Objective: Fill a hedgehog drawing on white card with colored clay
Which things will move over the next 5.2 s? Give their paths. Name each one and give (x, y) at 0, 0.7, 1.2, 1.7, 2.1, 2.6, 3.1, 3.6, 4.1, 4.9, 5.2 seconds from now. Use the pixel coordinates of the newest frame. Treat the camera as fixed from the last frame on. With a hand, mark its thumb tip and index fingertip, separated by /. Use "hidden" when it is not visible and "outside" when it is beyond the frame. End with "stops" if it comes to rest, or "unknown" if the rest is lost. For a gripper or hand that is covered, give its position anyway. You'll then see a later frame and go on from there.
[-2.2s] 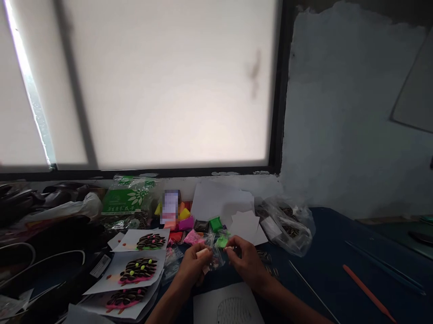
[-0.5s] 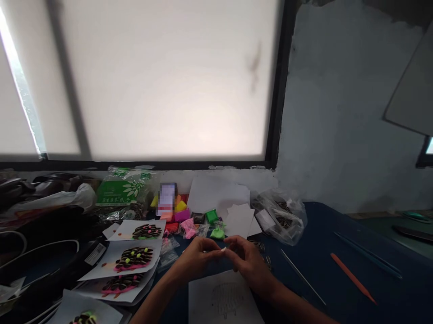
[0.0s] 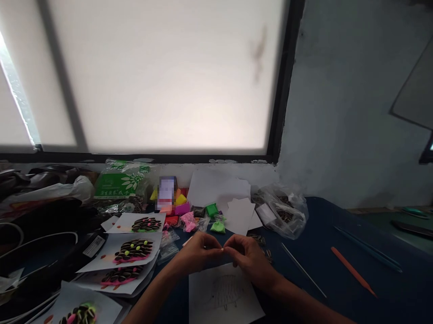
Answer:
white card with hedgehog drawing: (224, 293) (224, 293) (224, 293) (221, 300) (219, 283) (219, 280) stops
small piece of peach clay: (223, 249) (223, 249) (222, 251) (219, 263) (225, 259) (220, 269) hidden hidden hidden (218, 278) (219, 278)
left hand: (226, 250)/(222, 259) (226, 251)/(223, 255) (222, 252)/(222, 251) (209, 274)/(210, 273) (199, 263)/(202, 261) (203, 272)/(204, 269) (209, 246)/(211, 252) (211, 248)/(212, 255) stops
right hand: (220, 247)/(222, 255) (223, 247)/(222, 250) (222, 248)/(223, 256) (220, 261)/(214, 261) (228, 259)/(224, 263) (222, 272)/(216, 273) (222, 273)/(218, 278) (223, 277)/(221, 286) (225, 283)/(219, 287) (228, 309)/(222, 310) (231, 285)/(225, 291)

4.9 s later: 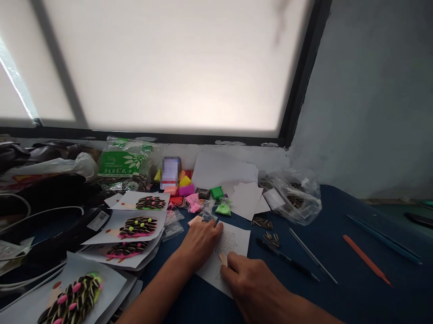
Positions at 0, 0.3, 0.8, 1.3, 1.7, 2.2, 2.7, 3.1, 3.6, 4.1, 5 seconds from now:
left hand: (214, 229)/(218, 234) (216, 230)/(218, 234) (214, 230)/(217, 234) (214, 230)/(218, 232) (214, 229)/(218, 233) (214, 230)/(217, 234) (214, 231)/(218, 234) (213, 228)/(216, 236) (215, 230)/(218, 236) (220, 229)/(221, 231) (228, 242)/(229, 232)
right hand: (233, 287)/(227, 288) (237, 266)/(231, 271) (238, 286)/(229, 281) (238, 299)/(227, 292) (234, 299)/(225, 297) (243, 304)/(224, 282) (245, 312)/(222, 279) (247, 304)/(234, 291) (246, 310)/(222, 277) (254, 299)/(236, 279) (248, 307)/(223, 276)

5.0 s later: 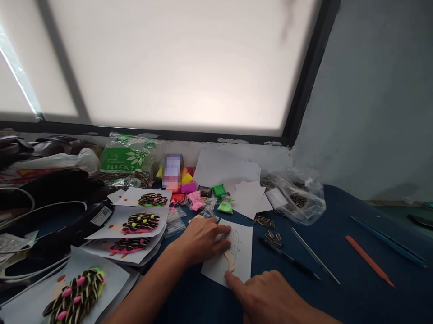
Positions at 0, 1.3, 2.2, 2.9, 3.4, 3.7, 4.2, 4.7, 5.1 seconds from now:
right hand: (250, 305)/(225, 273) (248, 305)/(227, 276) (250, 303)/(232, 273) (243, 303)/(223, 276) (232, 300)/(222, 279) (239, 304)/(226, 281) (237, 303)/(224, 278) (239, 306)/(222, 274) (235, 315)/(221, 280)

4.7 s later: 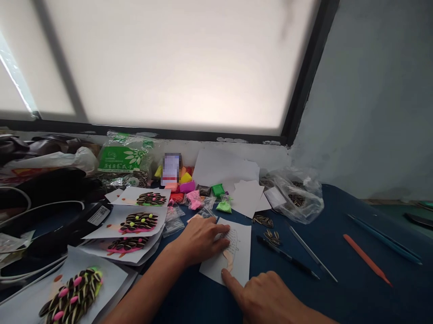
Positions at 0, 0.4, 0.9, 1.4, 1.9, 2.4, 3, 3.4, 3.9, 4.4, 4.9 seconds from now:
white card with hedgehog drawing: (227, 255) (227, 255) (227, 255) (227, 255) (226, 256) (231, 271) (231, 264) (233, 255) stops
small piece of peach clay: (229, 260) (229, 260) (230, 261) (231, 264) (231, 264) (231, 264) (231, 264) (227, 255) (225, 250) stops
left hand: (229, 239)/(230, 231) (229, 239)/(230, 230) (229, 239)/(231, 229) (228, 239)/(230, 231) (216, 234)/(219, 224) (224, 238)/(230, 242) (223, 238)/(231, 241) (225, 237)/(233, 240) (228, 233)/(236, 241) (226, 235)/(235, 236) (225, 236)/(230, 241)
right hand: (238, 305)/(221, 272) (234, 313)/(220, 279) (240, 319)/(225, 289) (242, 261)/(242, 270) (251, 237)/(247, 241) (245, 245)/(241, 252) (237, 265)/(231, 269) (241, 262)/(227, 265) (238, 260)/(226, 263) (237, 260)/(225, 265) (235, 265)/(228, 271)

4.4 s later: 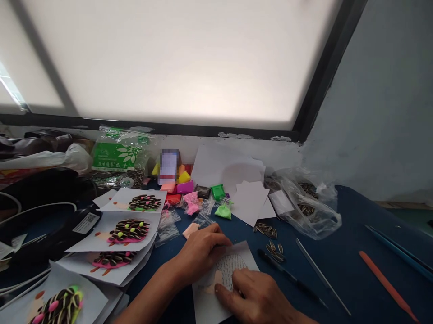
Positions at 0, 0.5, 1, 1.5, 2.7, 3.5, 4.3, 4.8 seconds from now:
right hand: (232, 285)/(219, 286) (229, 291)/(222, 292) (235, 288)/(221, 281) (235, 288)/(218, 272) (236, 290)/(215, 277) (229, 304)/(214, 289) unknown

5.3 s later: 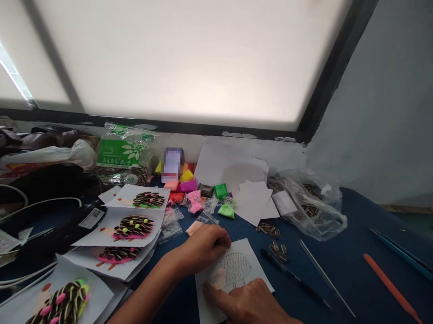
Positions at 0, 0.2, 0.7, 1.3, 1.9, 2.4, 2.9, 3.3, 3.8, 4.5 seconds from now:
right hand: (219, 306)/(206, 286) (223, 308)/(205, 285) (235, 308)/(212, 284) (229, 309)/(208, 285) (238, 307)/(214, 284) (231, 307)/(213, 283) (225, 307)/(207, 284) (230, 311)/(207, 286) (229, 310)/(205, 288) (235, 303)/(213, 280)

